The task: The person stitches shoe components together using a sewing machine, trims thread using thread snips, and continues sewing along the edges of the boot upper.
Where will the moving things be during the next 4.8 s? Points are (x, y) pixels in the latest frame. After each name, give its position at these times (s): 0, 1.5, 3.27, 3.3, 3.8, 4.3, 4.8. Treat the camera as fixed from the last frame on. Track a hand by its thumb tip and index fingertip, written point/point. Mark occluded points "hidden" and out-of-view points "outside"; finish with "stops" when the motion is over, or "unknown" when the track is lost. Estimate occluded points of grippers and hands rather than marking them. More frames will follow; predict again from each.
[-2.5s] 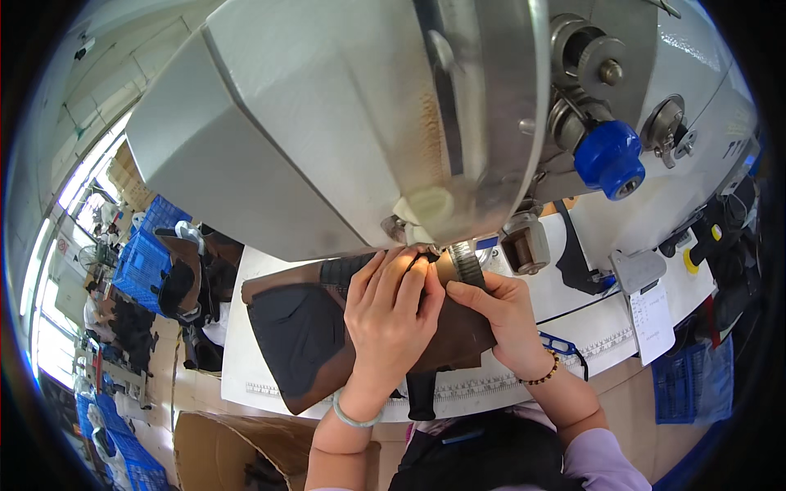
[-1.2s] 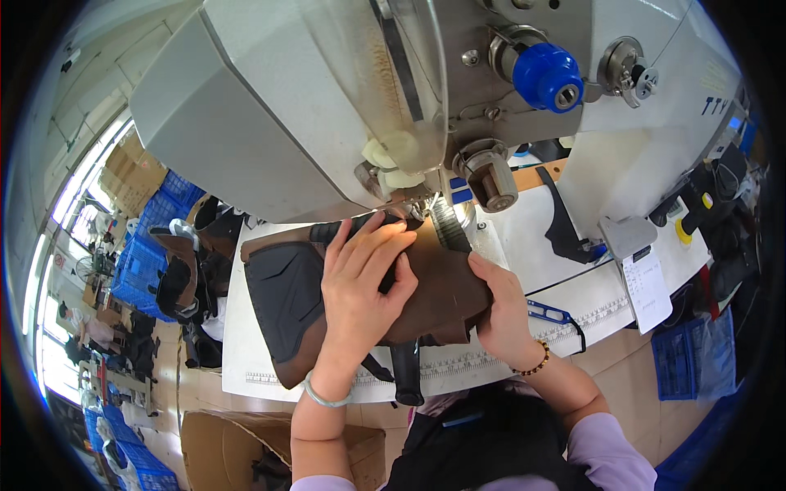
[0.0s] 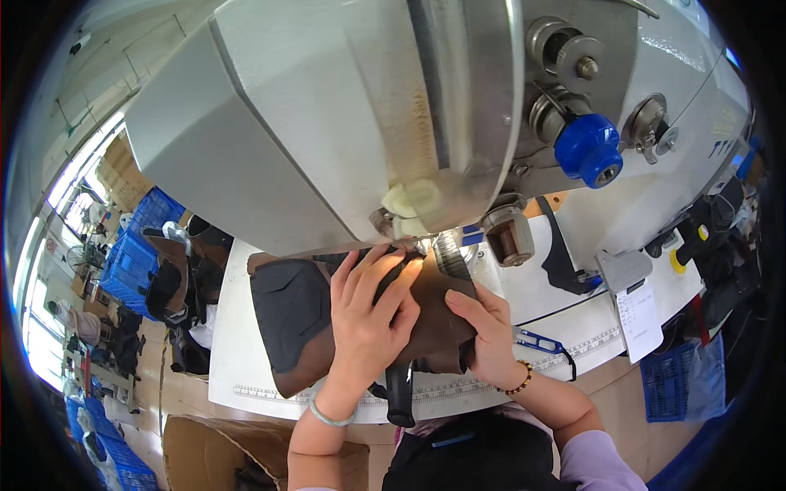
brown and black boot upper: (362, 317) (366, 308) (373, 300) (373, 301) (368, 297) (367, 303) (367, 280)
left hand: (401, 293)/(416, 266) (471, 367)/(444, 297) (454, 325)/(448, 280) (462, 330)/(453, 282) (459, 309)/(446, 272) (453, 301)/(446, 273) (434, 309)/(439, 273)
right hand: (454, 298)/(438, 285) (464, 305)/(461, 318) (446, 343)/(442, 306) (448, 350)/(446, 310) (502, 236)/(490, 231) (465, 214)/(451, 212) (471, 218)/(467, 230)

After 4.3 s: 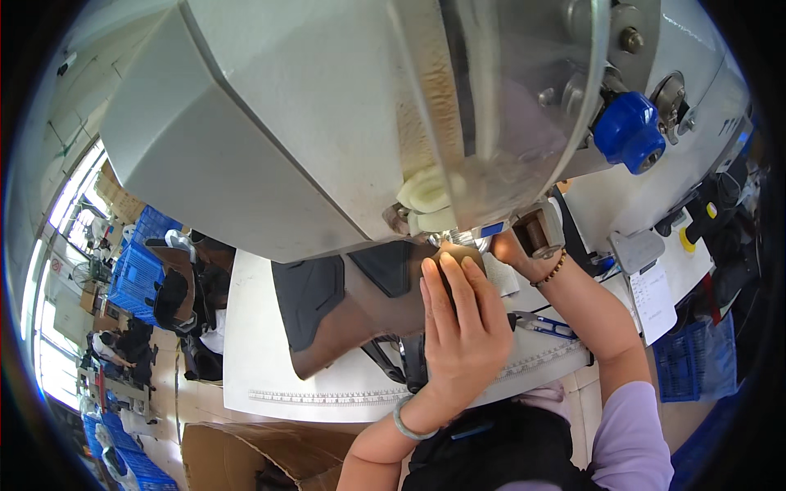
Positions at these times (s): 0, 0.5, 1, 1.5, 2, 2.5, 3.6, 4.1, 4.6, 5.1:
brown and black boot upper: (381, 301) (379, 277) (382, 258) (377, 261) (364, 280) (367, 261) (366, 257) (367, 290) (367, 301) (370, 293)
left hand: (469, 292)/(460, 265) (450, 302)/(453, 265) (424, 302)/(440, 268) (425, 289)/(439, 266) (419, 282)/(435, 265) (417, 270)/(431, 256) (411, 280)/(422, 255) (440, 308)/(432, 269) (423, 302)/(417, 261) (421, 304)/(439, 277)
right hand: (475, 202)/(460, 201) (480, 206)/(477, 218) (495, 207)/(484, 223) (497, 240)/(480, 223) (493, 233)/(479, 226) (497, 230)/(483, 221) (486, 209)/(488, 208) (492, 207)/(491, 205) (443, 296)/(438, 288) (439, 308)/(441, 301)

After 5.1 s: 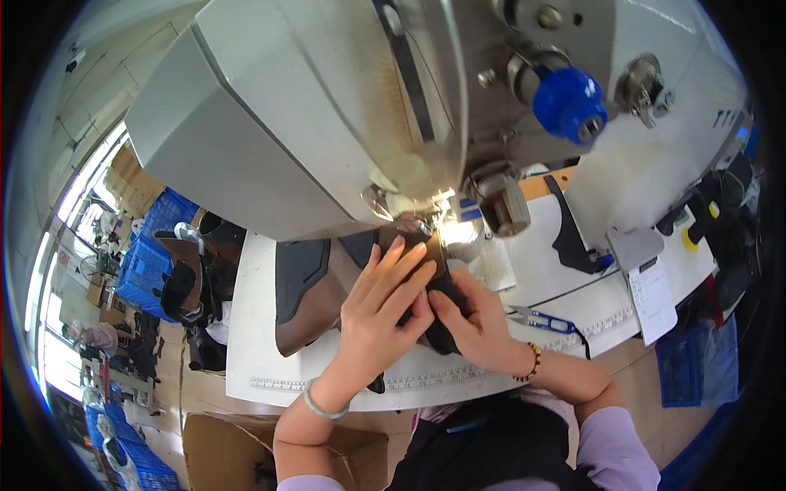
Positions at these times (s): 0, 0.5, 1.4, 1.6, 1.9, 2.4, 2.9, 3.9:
brown and black boot upper: (362, 282) (360, 287) (360, 301) (362, 300) (362, 290) (362, 291) (361, 290) (391, 342)
left hand: (412, 294)/(428, 267) (418, 290)/(432, 262) (427, 284)/(408, 244) (428, 279)/(409, 243) (424, 259)/(409, 233) (420, 252)/(409, 234) (418, 266)/(407, 232) (436, 270)/(420, 218)
right hand: (429, 299)/(432, 292) (439, 299)/(432, 277) (425, 317)/(425, 304) (427, 310)/(427, 299) (421, 295)/(424, 291) (419, 282)/(415, 279) (427, 283)/(429, 291) (466, 256)/(461, 267)

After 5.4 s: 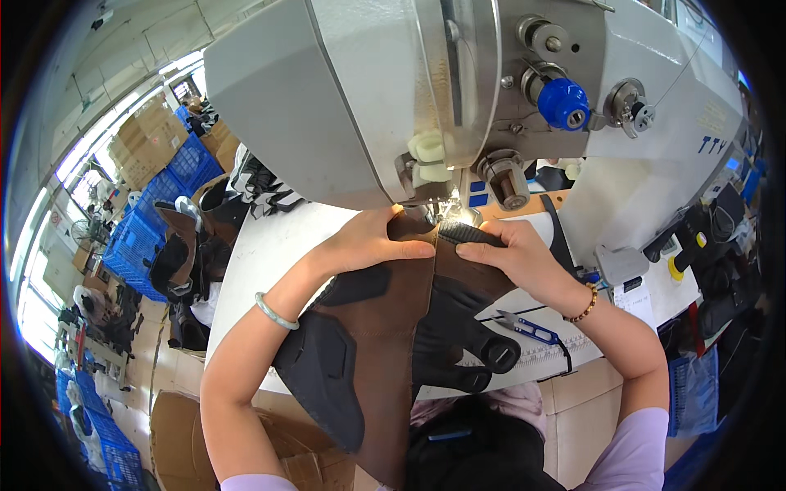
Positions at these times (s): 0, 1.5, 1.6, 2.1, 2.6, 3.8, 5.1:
brown and black boot upper: (391, 322) (415, 322) (407, 320) (382, 305) (355, 278) (359, 259) (349, 265)
left hand: (433, 254)/(407, 232) (349, 411)/(348, 387) (338, 396)/(330, 367) (287, 328)/(288, 306) (259, 263)/(261, 251) (421, 311)/(425, 282) (404, 322)/(434, 267)
right hand: (463, 249)/(468, 255) (476, 226)/(475, 223) (474, 229)/(474, 226) (465, 236)/(469, 243) (458, 242)/(460, 254) (449, 266)/(449, 264) (442, 278)/(430, 278)

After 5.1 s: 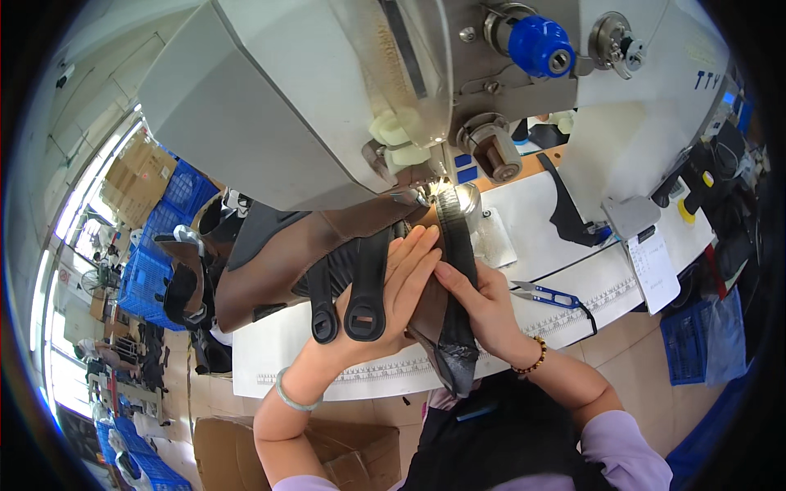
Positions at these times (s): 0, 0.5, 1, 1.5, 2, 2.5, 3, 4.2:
brown and black boot upper: (344, 270) (350, 282) (349, 268) (353, 267) (351, 266) (349, 268) (359, 260) (347, 272)
left hand: (413, 316)/(432, 255) (424, 294)/(435, 256) (414, 292)/(427, 249) (418, 291)/(430, 244) (415, 299)/(435, 245) (417, 300)/(433, 246) (440, 290)/(440, 255) (418, 299)/(430, 259)
right hand: (442, 265)/(430, 267) (452, 265)/(440, 268) (443, 262)/(434, 266) (442, 266)/(433, 260) (445, 287)/(438, 273) (445, 286)/(438, 274) (451, 302)/(451, 278) (451, 286)/(441, 283)

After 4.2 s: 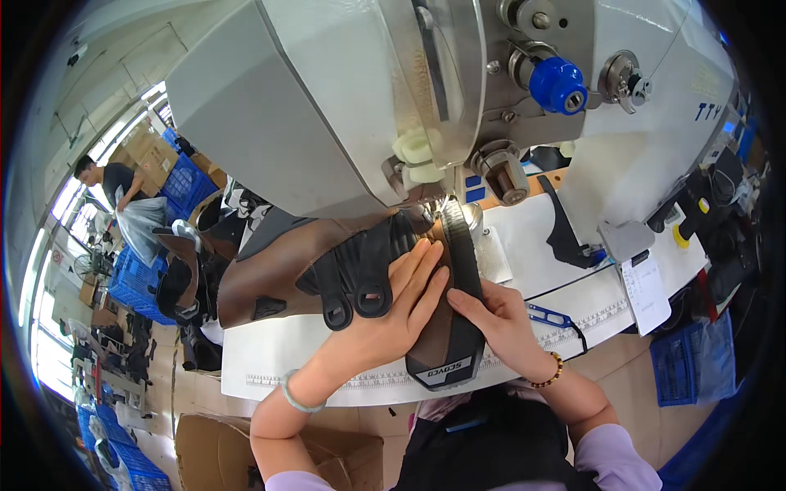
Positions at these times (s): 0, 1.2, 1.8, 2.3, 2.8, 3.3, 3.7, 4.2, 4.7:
brown and black boot upper: (354, 276) (355, 273) (350, 266) (354, 265) (356, 266) (355, 262) (363, 261) (356, 265) (351, 258)
left hand: (420, 307)/(435, 269) (426, 306)/(436, 272) (420, 300)/(434, 261) (421, 291)/(439, 251) (419, 294)/(438, 253) (416, 285)/(433, 239) (421, 285)/(437, 246) (419, 290)/(436, 247) (416, 278)/(432, 241)
right hand: (453, 296)/(443, 293) (457, 275)/(454, 269) (451, 266)/(449, 261) (450, 273)/(438, 268) (450, 278)/(441, 276) (453, 255)/(439, 261) (455, 277)/(443, 265) (456, 280)/(443, 268) (449, 263)/(437, 256)

